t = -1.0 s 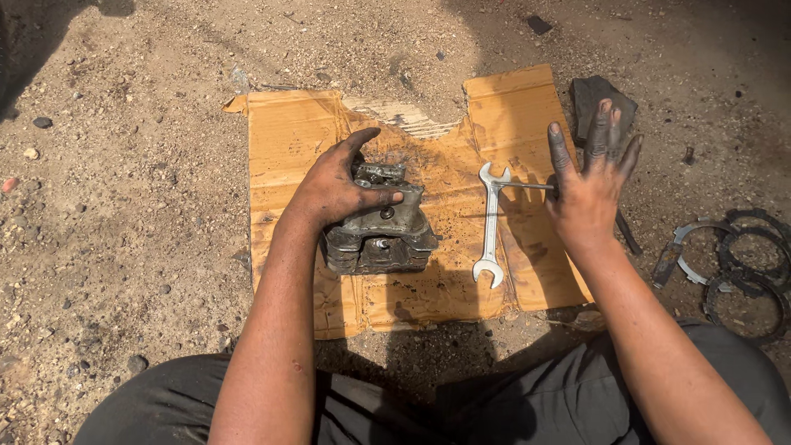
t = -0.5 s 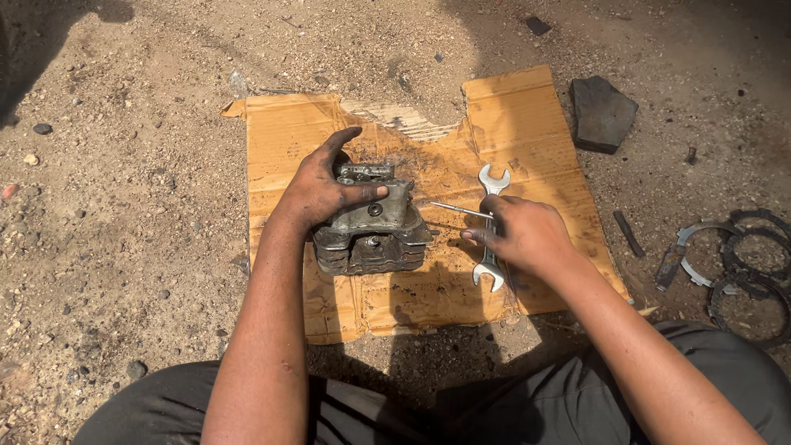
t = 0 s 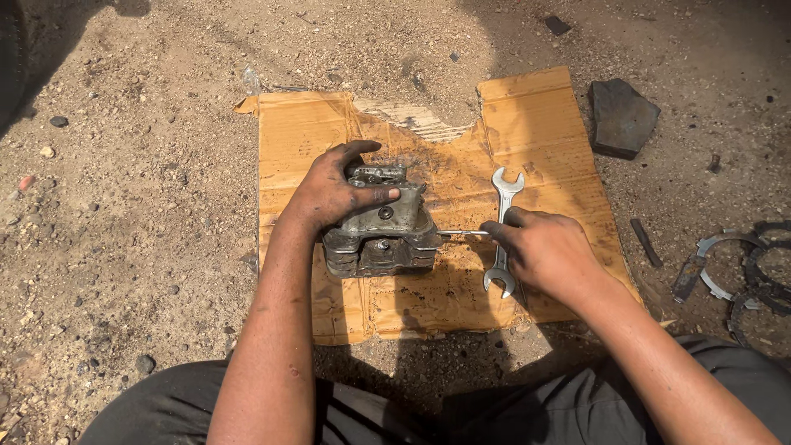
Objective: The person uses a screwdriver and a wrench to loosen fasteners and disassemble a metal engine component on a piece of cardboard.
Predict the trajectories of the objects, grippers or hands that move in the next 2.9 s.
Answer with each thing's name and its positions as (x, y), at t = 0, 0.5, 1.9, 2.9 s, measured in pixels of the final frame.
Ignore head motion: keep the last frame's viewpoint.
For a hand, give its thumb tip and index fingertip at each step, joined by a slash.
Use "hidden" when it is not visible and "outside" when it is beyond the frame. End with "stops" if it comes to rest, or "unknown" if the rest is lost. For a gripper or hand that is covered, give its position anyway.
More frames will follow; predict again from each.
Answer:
grey metal engine cylinder head: (382, 225) (386, 228) (404, 220) (401, 227)
green-handled screwdriver: (497, 234) (510, 249) (485, 251) (492, 221)
left hand: (398, 200)/(379, 143) (403, 211)/(378, 146) (429, 178)/(385, 159) (434, 191)/(393, 140)
right hand: (512, 257)/(486, 225) (500, 256)/(498, 243) (489, 270)/(487, 267) (486, 240)/(485, 234)

